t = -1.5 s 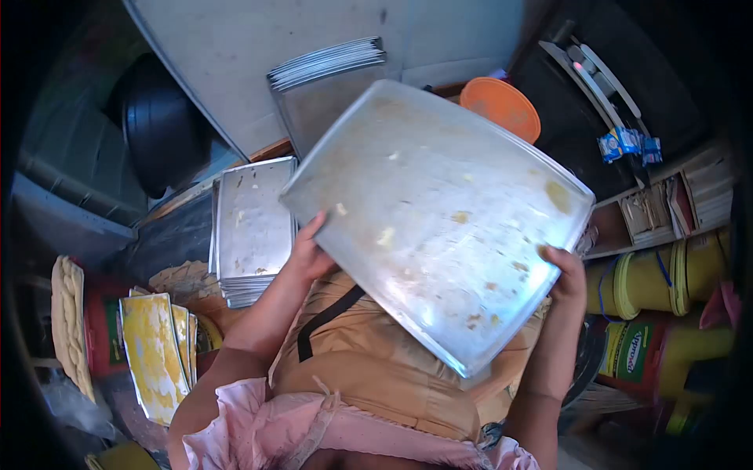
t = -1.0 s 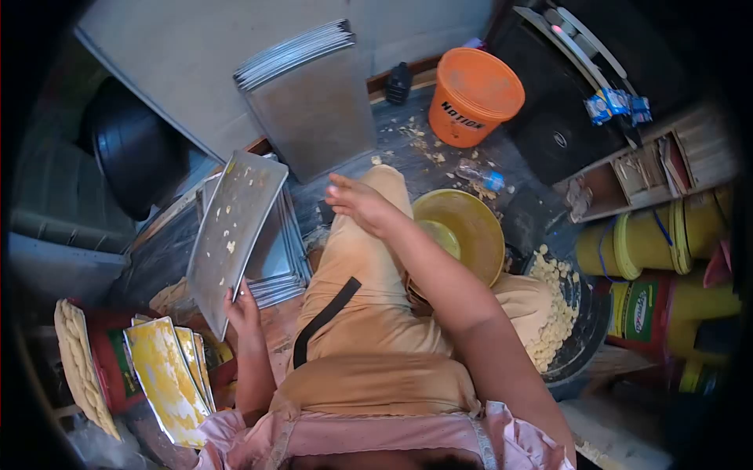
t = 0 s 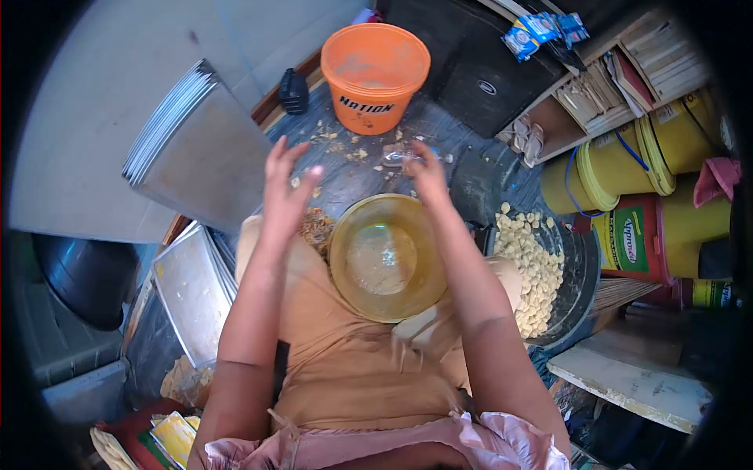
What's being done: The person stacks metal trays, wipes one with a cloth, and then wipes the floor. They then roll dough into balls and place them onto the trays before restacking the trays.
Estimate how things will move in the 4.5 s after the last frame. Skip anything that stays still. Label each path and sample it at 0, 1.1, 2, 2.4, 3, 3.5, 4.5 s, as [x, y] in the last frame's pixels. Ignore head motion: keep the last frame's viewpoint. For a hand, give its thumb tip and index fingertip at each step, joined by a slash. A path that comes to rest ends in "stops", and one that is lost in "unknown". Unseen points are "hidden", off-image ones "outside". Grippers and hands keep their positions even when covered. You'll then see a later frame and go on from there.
yellow plastic bucket: [388, 258] [404, 250] [404, 258] [404, 258] [402, 244] [396, 236] [388, 250]
broken dark plastic basin piece: [476, 184] [491, 169] [595, 251] [547, 411] hidden hidden hidden
left hand: [319, 170]/[303, 144] [389, 234]/[386, 201] [503, 296]/[516, 270] [507, 324]/[522, 303] [410, 220]/[411, 194] [402, 201]/[401, 181] [288, 134]/[318, 138]
right hand: [405, 160]/[412, 145] [488, 185]/[475, 183] [617, 309]/[612, 306] [611, 388]/[615, 380] [476, 199]/[473, 193] [462, 196]/[460, 191] [339, 164]/[326, 144]

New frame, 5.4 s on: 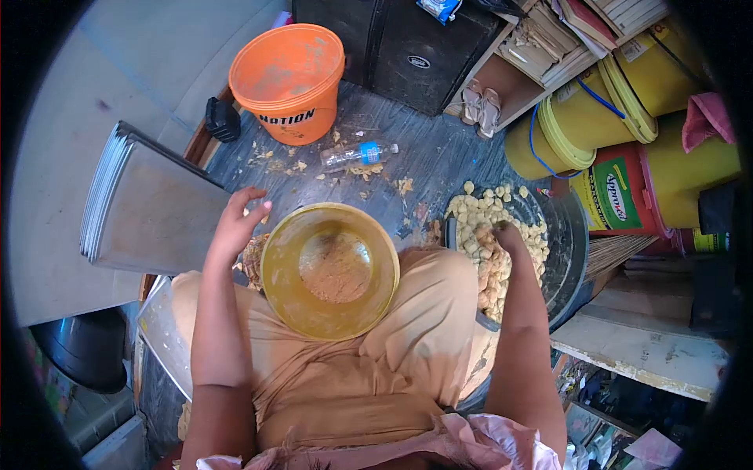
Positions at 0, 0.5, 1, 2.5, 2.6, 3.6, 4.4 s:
yellow plastic bucket: [331, 271] [334, 264] [336, 262] [323, 264] [324, 267] [261, 192] [257, 194]
clear plastic bottle with blue label: [358, 155] [358, 155] [358, 155] [326, 82] [291, 72] [320, 79] [320, 79]
left hand: [267, 205]/[262, 195] [297, 228]/[288, 204] [308, 223]/[299, 199] [277, 234]/[269, 209] [274, 242]/[264, 218] [248, 264]/[235, 235] [226, 278]/[211, 245]
right hand: [492, 230]/[495, 226] [464, 191]/[465, 183] [487, 232]/[484, 229] [374, 59]/[365, 62] [363, 70]/[364, 67] [348, 230]/[347, 233] [309, 334]/[313, 332]

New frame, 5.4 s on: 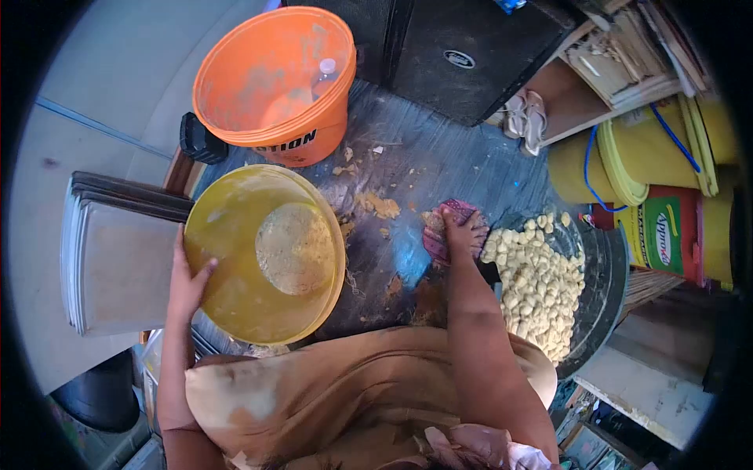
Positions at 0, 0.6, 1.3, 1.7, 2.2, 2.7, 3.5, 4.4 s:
yellow plastic bucket: [266, 255] [258, 249] [217, 253] [201, 260] [191, 272] [187, 280] [195, 269] [283, 235]
pink cloth: [453, 230] [484, 178] [418, 125] [303, 247] [286, 209] [279, 223] [348, 301] [386, 290]
left hand: [207, 259]/[187, 227] [182, 247]/[178, 235] [149, 266]/[150, 258] [133, 276]/[135, 268] [130, 298]/[132, 289] [128, 304]/[131, 297] [133, 289]/[137, 280] [196, 236]/[195, 223]
right hand: [455, 214]/[480, 215] [481, 168]/[488, 167] [408, 121]/[415, 121] [316, 239]/[305, 229] [278, 202]/[273, 197] [287, 236]/[276, 217] [355, 312]/[345, 302] [380, 298]/[378, 300]

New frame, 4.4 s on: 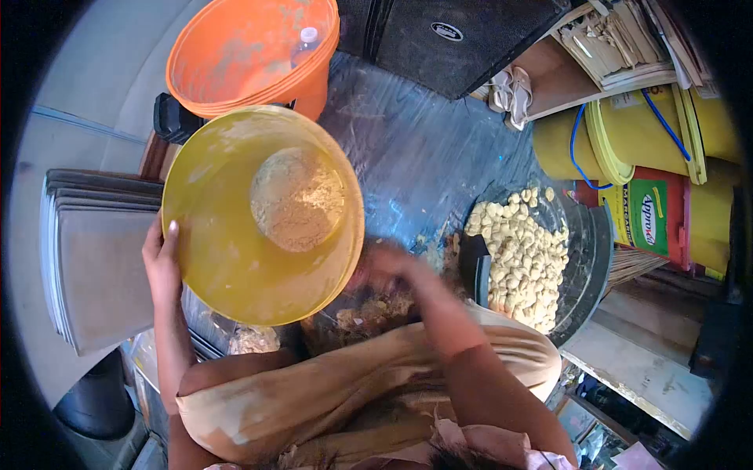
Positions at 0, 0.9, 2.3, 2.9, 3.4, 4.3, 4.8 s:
yellow plastic bucket: [264, 214] [322, 190] stops
pink cloth: [372, 266] hidden [289, 321] [317, 336] [330, 332] [359, 322] [418, 228]
round multicolored rag: [264, 289] [264, 289] [169, 320] [186, 320] [179, 292] [170, 447] [160, 356]
left hand: [172, 223]/[172, 208] [241, 273]/[225, 252] [167, 317]/[170, 310] [189, 318]/[189, 318] [173, 285]/[177, 285] [144, 431]/[146, 425] [149, 360]/[150, 351]
right hand: [366, 275]/[363, 276] [362, 251]/[360, 245] [305, 313]/[299, 309] [326, 332]/[325, 334] [354, 356]/[351, 353] [376, 321]/[373, 307] [400, 220]/[405, 212]

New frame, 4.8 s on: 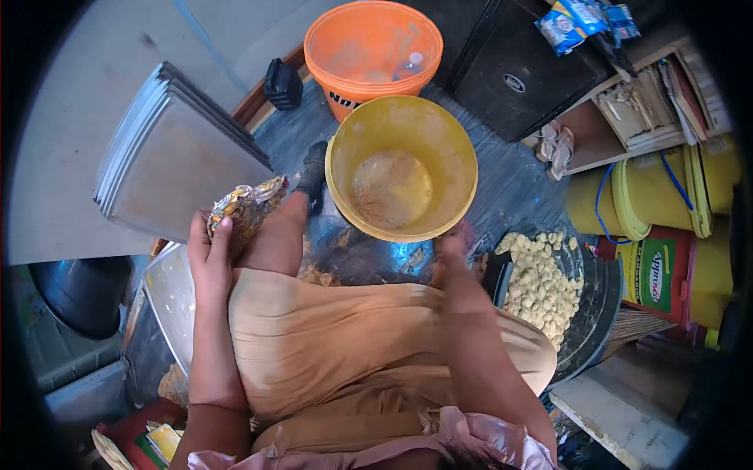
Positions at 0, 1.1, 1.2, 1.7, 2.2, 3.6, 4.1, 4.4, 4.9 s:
pink cloth: [456, 237] [344, 293] [384, 273] [462, 273] [433, 253] hidden hidden hidden hidden
round multicolored rag: [245, 211] [276, 214] [281, 217] [293, 218] [321, 221] [236, 263] [266, 251] [264, 200] [276, 220]
left hand: [224, 217]/[225, 215] [253, 227]/[252, 220] [260, 227]/[257, 221] [282, 224]/[280, 215] [295, 237]/[282, 236] [178, 295]/[185, 277] [218, 303]/[243, 294] [194, 292]/[218, 281] [191, 263]/[219, 255]
right hand: [444, 225]/[449, 222] [336, 295]/[329, 295] [394, 279]/[389, 275] [460, 283]/[463, 278] [440, 248]/[445, 252] [190, 312]/[192, 274] [240, 241]/[257, 232] [194, 273]/[202, 236] [197, 275]/[210, 262]

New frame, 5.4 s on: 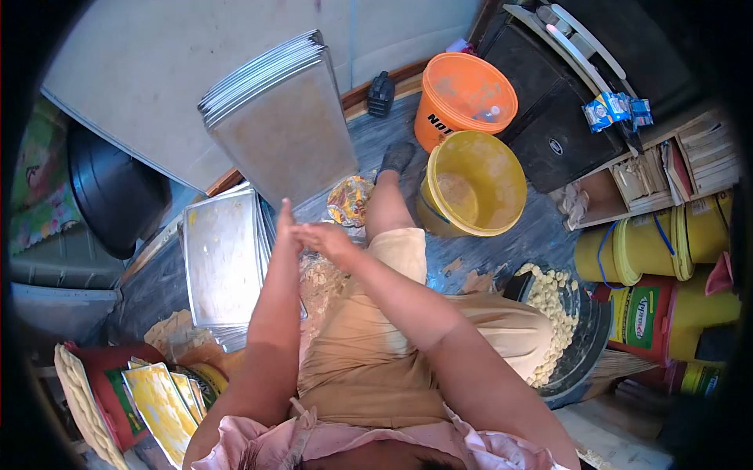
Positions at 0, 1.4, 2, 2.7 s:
small dark scraper: hidden [310, 222] [327, 210] hidden
left hand: [285, 201]/[301, 211] [290, 191]/[286, 190] [319, 236]/[314, 228] [215, 203]/[202, 199]
right hand: [306, 226]/[295, 223] [308, 231]/[313, 212] [302, 231]/[307, 209] [298, 228]/[302, 209]

